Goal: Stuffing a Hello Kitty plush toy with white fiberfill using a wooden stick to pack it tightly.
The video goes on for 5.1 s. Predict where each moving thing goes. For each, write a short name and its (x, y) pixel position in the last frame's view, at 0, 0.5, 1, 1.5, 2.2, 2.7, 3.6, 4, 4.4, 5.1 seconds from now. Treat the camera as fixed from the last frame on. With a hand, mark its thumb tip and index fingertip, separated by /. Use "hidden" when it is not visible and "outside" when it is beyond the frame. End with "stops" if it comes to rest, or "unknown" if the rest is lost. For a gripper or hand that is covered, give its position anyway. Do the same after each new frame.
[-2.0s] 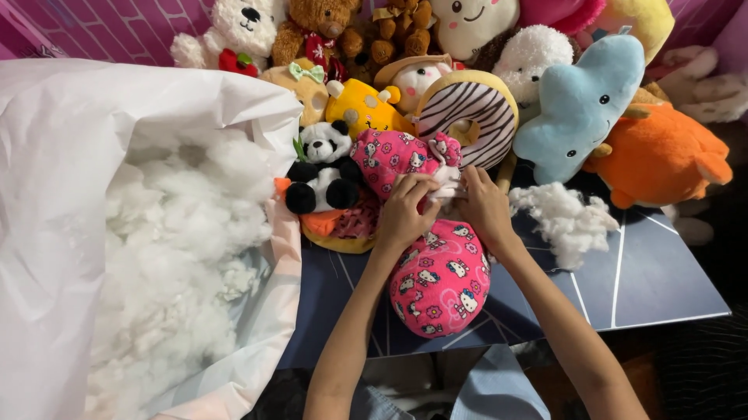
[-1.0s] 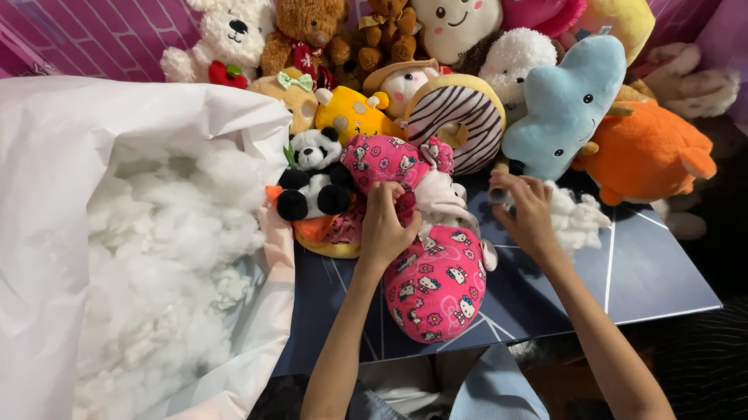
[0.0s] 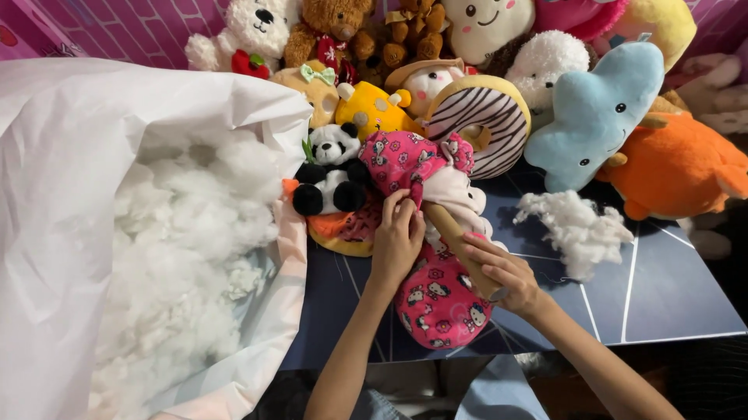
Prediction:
wooden stuffing stick: (463, 249) (451, 227) (445, 222) (461, 206) (455, 233) (433, 227) (481, 246) (489, 240) (490, 236) (456, 230)
left hand: (418, 214)/(415, 217) (406, 210)/(407, 217) (401, 210)/(401, 219) (397, 203)/(398, 212) (396, 203)/(393, 214) (394, 206)/(395, 217) (428, 208)/(433, 205) (417, 208)/(429, 196) (420, 203)/(422, 185) (394, 199)/(391, 177)
right hand: (464, 288)/(475, 267) (453, 252)/(469, 230) (448, 239)/(461, 227) (496, 210)/(504, 221) (470, 240)/(469, 241) (416, 222)/(410, 214) (452, 229)/(449, 226) (462, 225)/(460, 218) (485, 245)/(481, 236) (439, 228)/(436, 220)

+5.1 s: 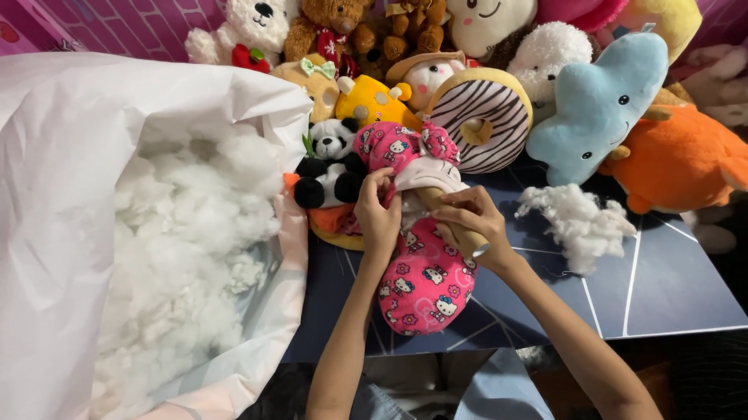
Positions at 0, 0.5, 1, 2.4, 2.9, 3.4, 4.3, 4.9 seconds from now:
wooden stuffing stick: (452, 220) (443, 222) (472, 249) (503, 249) (475, 229) (483, 237) (460, 226) (470, 229)
left hand: (393, 193)/(389, 171) (383, 193)/(382, 191) (387, 198)/(381, 183) (422, 197)/(433, 169) (420, 193)/(431, 182) (410, 200)/(428, 183) (408, 203)/(418, 186) (410, 201)/(418, 183)
right hand: (437, 221)/(435, 213) (422, 224)/(419, 217) (470, 255)/(469, 252) (503, 252)/(501, 249) (462, 230)/(463, 225) (471, 238)/(469, 231) (443, 214)/(445, 213) (457, 225)/(456, 224)

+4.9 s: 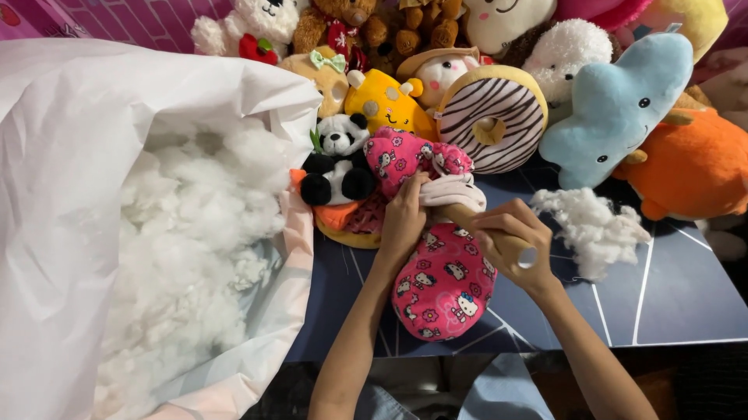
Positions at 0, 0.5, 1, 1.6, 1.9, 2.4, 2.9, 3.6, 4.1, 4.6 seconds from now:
wooden stuffing stick: (486, 232) (502, 220) (500, 220) (495, 226) (492, 218) (481, 217) (483, 214) (496, 212) (495, 212) (524, 220)
left hand: (421, 200)/(430, 182) (427, 199)/(434, 185) (429, 196)/(440, 177) (429, 198)/(438, 195) (429, 208)/(442, 195) (430, 220)/(445, 196) (429, 216)/(446, 191) (431, 217)/(448, 192) (427, 218)/(445, 193) (421, 211)/(439, 190)
right hand: (473, 228)/(471, 227) (494, 216)/(494, 213) (493, 208)/(494, 214) (488, 218)/(494, 232) (482, 209)/(485, 213) (459, 213)/(459, 212) (463, 209)/(463, 205) (497, 203)/(493, 204) (489, 202)/(491, 201) (538, 209)/(530, 215)

